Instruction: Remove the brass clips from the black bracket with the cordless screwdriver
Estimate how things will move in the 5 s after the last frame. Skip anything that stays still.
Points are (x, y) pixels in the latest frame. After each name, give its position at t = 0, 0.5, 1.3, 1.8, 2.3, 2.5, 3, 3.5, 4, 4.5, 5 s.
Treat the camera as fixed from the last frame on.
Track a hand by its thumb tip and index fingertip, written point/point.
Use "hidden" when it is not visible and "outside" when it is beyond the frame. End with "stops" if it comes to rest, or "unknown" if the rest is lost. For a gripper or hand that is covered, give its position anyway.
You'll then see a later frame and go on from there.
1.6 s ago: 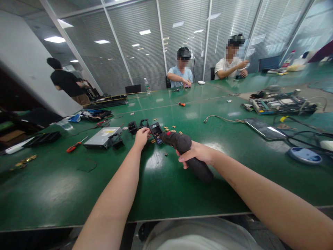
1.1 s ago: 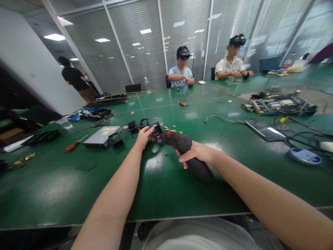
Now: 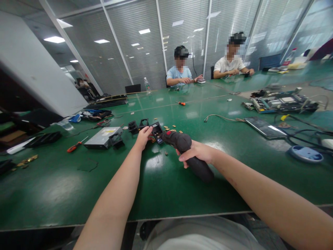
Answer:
left hand: (152, 127)/(154, 129) (152, 127)/(154, 130) (155, 143)/(153, 140) (153, 140)/(153, 139) (153, 140)/(153, 139) (152, 140)/(152, 138) (152, 141)/(154, 140) stops

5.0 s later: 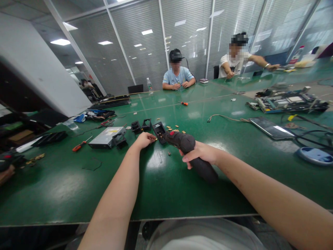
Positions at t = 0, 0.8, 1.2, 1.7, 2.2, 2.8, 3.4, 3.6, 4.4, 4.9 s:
small brass clip: (155, 140) (153, 137) (151, 130) (154, 128) (159, 130) stops
left hand: (156, 142)/(157, 139) (156, 136)/(153, 135) (151, 125)/(151, 125) (152, 127)/(152, 125) (152, 126)/(154, 126) (159, 133)/(159, 130) (160, 137)/(160, 129) stops

